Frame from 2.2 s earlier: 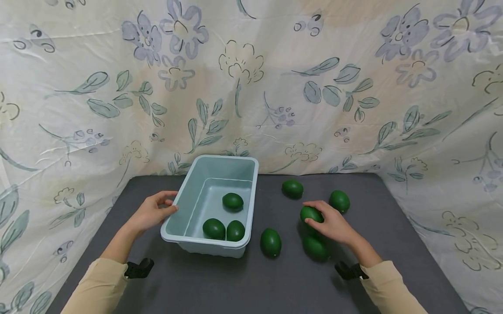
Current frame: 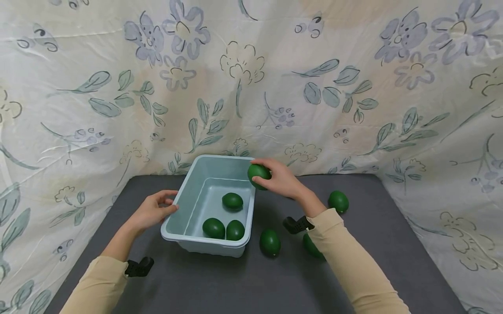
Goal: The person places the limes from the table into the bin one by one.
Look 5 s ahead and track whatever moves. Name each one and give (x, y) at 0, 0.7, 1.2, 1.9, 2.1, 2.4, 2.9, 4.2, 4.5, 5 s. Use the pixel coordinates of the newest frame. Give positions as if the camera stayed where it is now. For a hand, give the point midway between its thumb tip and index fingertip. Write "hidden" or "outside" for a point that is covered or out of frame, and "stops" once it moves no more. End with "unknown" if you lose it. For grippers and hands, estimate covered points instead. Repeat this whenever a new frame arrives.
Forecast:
green lime: (259, 176) (241, 175) (230, 178) (224, 204) stops
right hand: (253, 171) (234, 170) (223, 174) (221, 173) (223, 173) (227, 174) (256, 184) (303, 221) (305, 230) (307, 239)

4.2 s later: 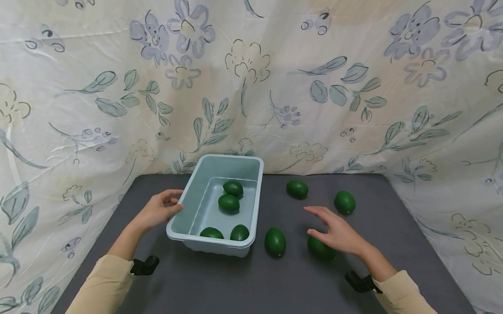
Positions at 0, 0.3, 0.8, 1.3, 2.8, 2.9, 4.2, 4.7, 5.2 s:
green lime: (321, 246) (321, 246) (320, 245) (320, 245) (310, 219) (310, 218) (293, 187) (283, 183) (266, 182)
right hand: (309, 221) (311, 231) (313, 240) (313, 244) (303, 216) (302, 215) (283, 183) (273, 178) (256, 177)

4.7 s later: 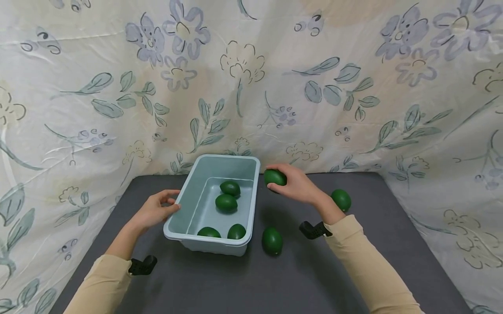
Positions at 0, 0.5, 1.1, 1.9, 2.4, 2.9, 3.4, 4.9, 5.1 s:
green lime: (275, 180) (259, 178) (239, 181) (222, 185) (211, 213) stops
right hand: (268, 177) (252, 176) (233, 179) (216, 184) (214, 184) (223, 184) (237, 188) (267, 224) (268, 229)

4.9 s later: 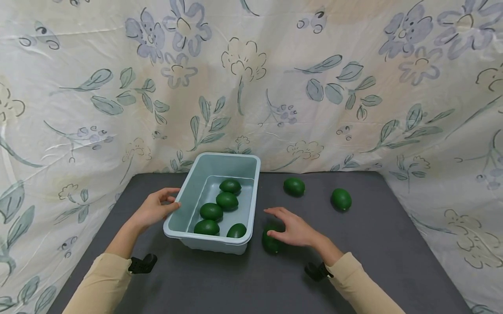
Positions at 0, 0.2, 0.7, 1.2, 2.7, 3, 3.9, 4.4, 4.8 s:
green lime: (272, 239) (272, 239) (273, 239) (273, 239) (278, 209) (278, 201) (270, 179) (257, 177) (247, 179)
right hand: (267, 223) (268, 228) (267, 236) (267, 238) (272, 208) (272, 198) (264, 176) (251, 174) (240, 175)

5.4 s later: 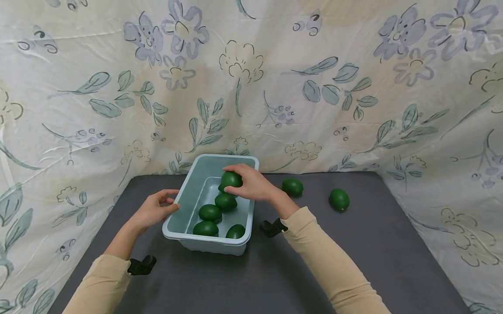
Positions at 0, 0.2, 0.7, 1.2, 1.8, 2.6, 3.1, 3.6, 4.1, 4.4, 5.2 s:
green lime: (232, 182) (228, 183) (223, 220) stops
right hand: (225, 180) (221, 181) (221, 182) (234, 174) (263, 167) (285, 173) (295, 179) (295, 182) (294, 185) (294, 186) (298, 178)

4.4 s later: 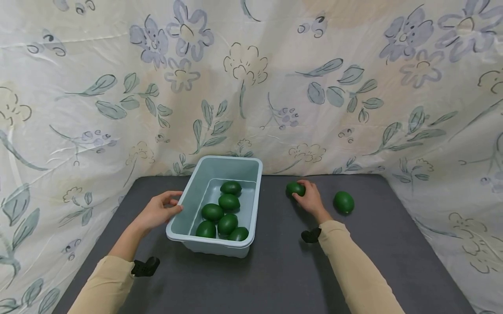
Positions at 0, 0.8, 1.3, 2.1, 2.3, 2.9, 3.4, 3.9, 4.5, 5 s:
green lime: (296, 190) (300, 183) (296, 174) (275, 165) (268, 165) (254, 166) (247, 170) (242, 172) (243, 200) (243, 200)
right hand: (298, 188) (302, 180) (297, 171) (277, 163) (269, 163) (253, 165) (246, 168) (241, 170) (245, 167) (258, 167)

